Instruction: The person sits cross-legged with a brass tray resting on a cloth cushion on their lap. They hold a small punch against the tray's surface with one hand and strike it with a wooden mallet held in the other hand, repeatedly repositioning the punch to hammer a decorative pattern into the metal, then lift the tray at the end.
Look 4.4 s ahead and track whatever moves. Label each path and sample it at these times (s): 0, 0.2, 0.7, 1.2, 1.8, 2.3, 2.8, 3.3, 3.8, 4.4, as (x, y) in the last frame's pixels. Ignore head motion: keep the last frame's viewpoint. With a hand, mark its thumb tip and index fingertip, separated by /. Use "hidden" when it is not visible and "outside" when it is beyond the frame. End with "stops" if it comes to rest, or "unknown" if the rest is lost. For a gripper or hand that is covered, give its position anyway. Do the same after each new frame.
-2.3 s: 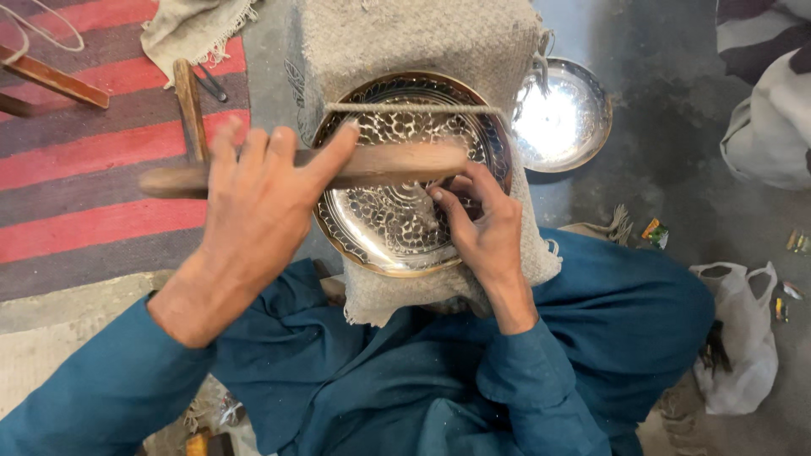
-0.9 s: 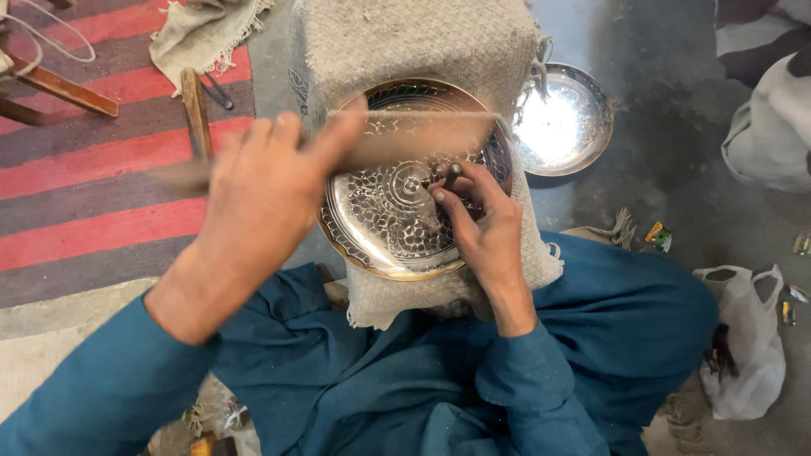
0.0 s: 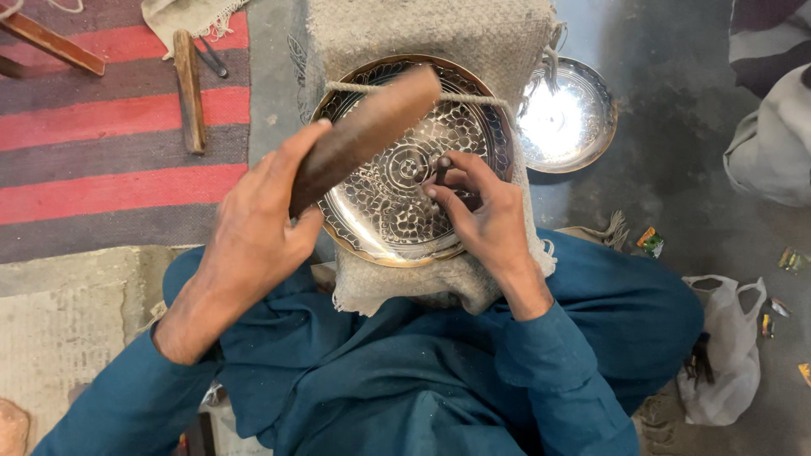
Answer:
long wooden mallet stick: (327, 162) (315, 182) (309, 183) (319, 173) (320, 170) (303, 174) (321, 146) (314, 201) (322, 206) (326, 199)
left hand: (310, 208)/(316, 122) (299, 205)/(331, 129) (295, 187)/(343, 129) (304, 202)/(327, 124) (304, 200)/(325, 121) (280, 185)/(324, 128) (294, 178)/(317, 96) (309, 241)/(300, 177) (312, 248)/(307, 171) (318, 231)/(321, 157)

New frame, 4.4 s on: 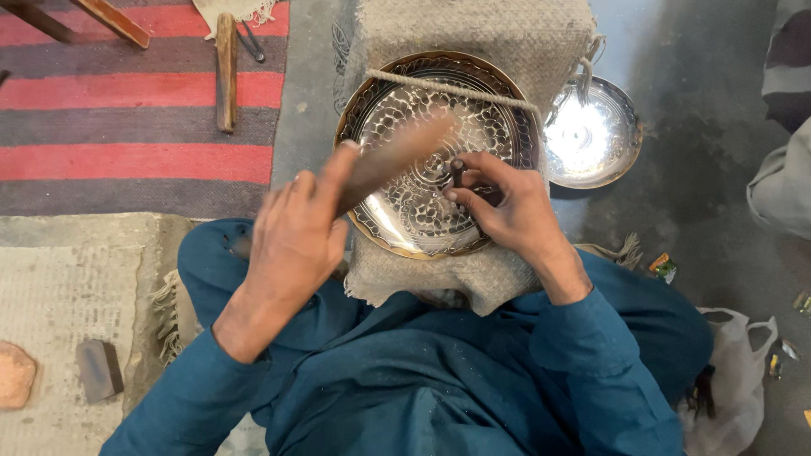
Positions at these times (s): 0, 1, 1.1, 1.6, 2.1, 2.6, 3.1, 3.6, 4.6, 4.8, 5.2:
long wooden mallet stick: (347, 186) (349, 180) (343, 185) (344, 176) (341, 173) (345, 212) (334, 188) (346, 211) stops
left hand: (335, 216)/(348, 144) (337, 212)/(346, 139) (322, 203)/(351, 139) (331, 207)/(340, 134) (322, 202)/(329, 129) (342, 250)/(335, 181) (341, 232)/(319, 158) (328, 236)/(351, 170) stops

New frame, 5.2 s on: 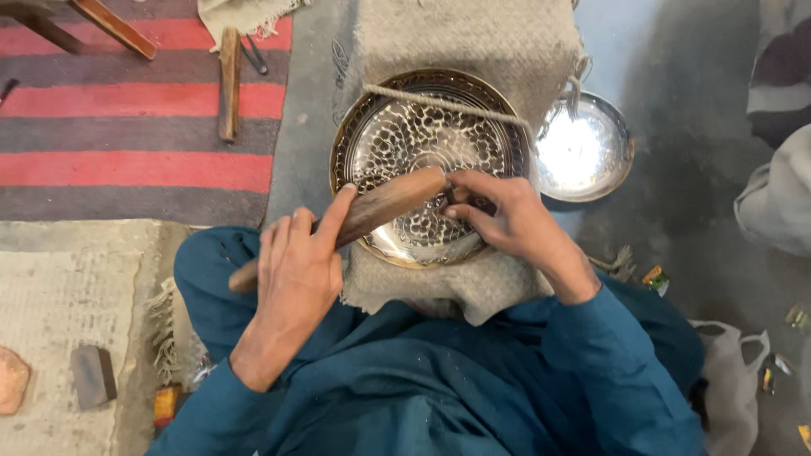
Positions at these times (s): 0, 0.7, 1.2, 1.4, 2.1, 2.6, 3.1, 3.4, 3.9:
long wooden mallet stick: (342, 227) (334, 224) (345, 240) (340, 231) (351, 235) (347, 234) (347, 231) (348, 236) (348, 242)
left hand: (327, 249)/(346, 184) (323, 257)/(327, 189) (345, 273)/(334, 205) (346, 263)/(327, 193) (348, 265)/(349, 197) (339, 263)/(343, 191) (345, 262)/(337, 187) (336, 261)/(346, 190) (341, 266)/(352, 197)

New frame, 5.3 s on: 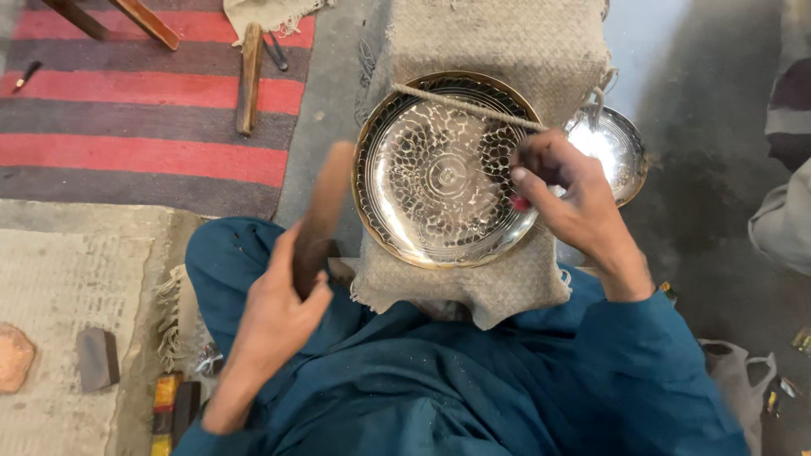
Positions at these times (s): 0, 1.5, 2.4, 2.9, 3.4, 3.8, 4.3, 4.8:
long wooden mallet stick: (313, 243) (357, 362) (357, 362) (357, 362) (357, 362) (362, 366) (269, 360) (267, 244)
small metal punch: (521, 165) (570, 143) hidden hidden hidden (534, 186) (471, 190) (517, 189)
left hand: (323, 276)/(303, 214) (376, 227)/(365, 198) (714, 249)/(807, 284) (604, 163)/(621, 157) (342, 44)/(334, 45) (387, 357)/(385, 326) (299, 343)/(300, 309) (304, 281)/(287, 252)
right hand: (511, 181)/(510, 163) (552, 135)/(555, 128) outside (355, 224)/(371, 204) (410, 349)/(392, 333) (520, 204)/(516, 192) (468, 207)/(471, 184) (503, 198)/(514, 179)

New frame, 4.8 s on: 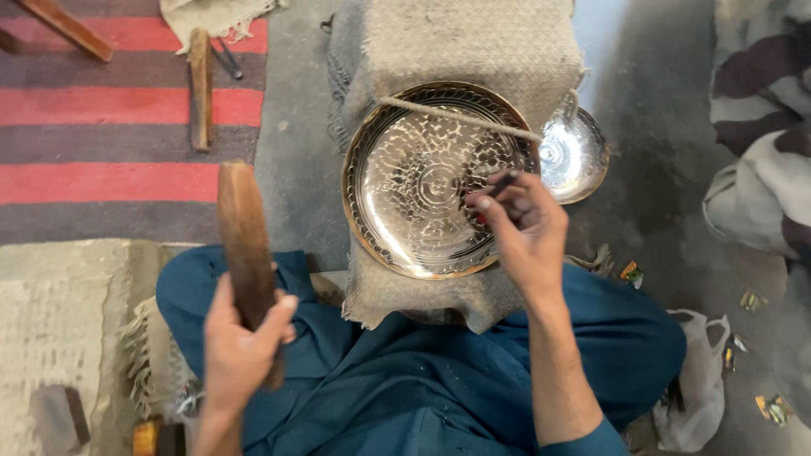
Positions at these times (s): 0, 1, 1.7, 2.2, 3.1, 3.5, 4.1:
long wooden mallet stick: (253, 276) (353, 183) (325, 155) (357, 149) (330, 137) (342, 136) (366, 131)
small metal punch: (495, 189) (453, 198) stops
left hand: (287, 303)/(265, 274) (337, 234)/(333, 158) (311, 167)/(369, 115) (342, 167)/(398, 107) (330, 150)/(399, 105) (337, 151)/(394, 106) (332, 154)/(393, 99)
right hand: (483, 199)/(491, 179) (441, 207)/(454, 184) (442, 203)/(460, 182) (441, 203)/(459, 183) (438, 202)/(453, 184) stops

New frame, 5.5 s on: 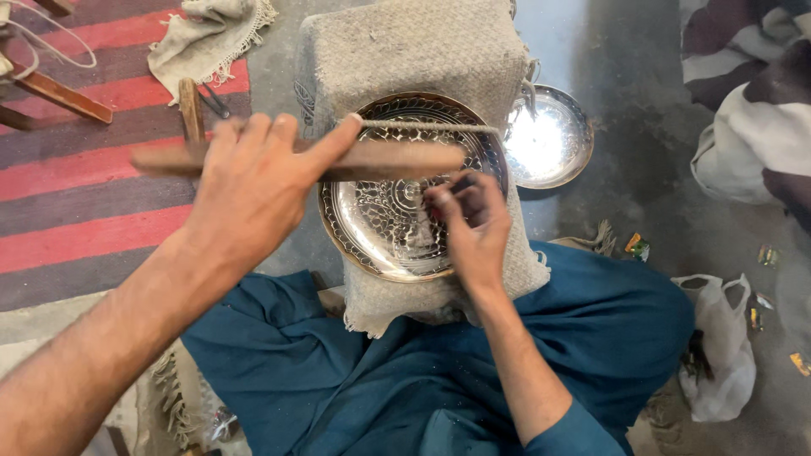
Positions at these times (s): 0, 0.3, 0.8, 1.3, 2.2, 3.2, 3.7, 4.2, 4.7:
long wooden mallet stick: (299, 160) (324, 183) (321, 179) (331, 159) (296, 165) (301, 159) (315, 153) (299, 143) (323, 162)
left hand: (303, 170)/(354, 113) (311, 213)/(339, 138) (310, 206)/(348, 133) (307, 184)/(353, 122) (304, 170)/(356, 123) (303, 167)/(355, 115) (300, 173)/(347, 109) (314, 146)/(381, 105) (305, 197)/(330, 126)
right hand: (438, 196)/(447, 180) (431, 202)/(438, 184) (431, 205)/(438, 190) (428, 203)/(436, 185) (426, 202)/(433, 185) (425, 204)/(430, 185) (427, 200)/(434, 186) (426, 201)/(432, 188) (435, 196)/(441, 171)

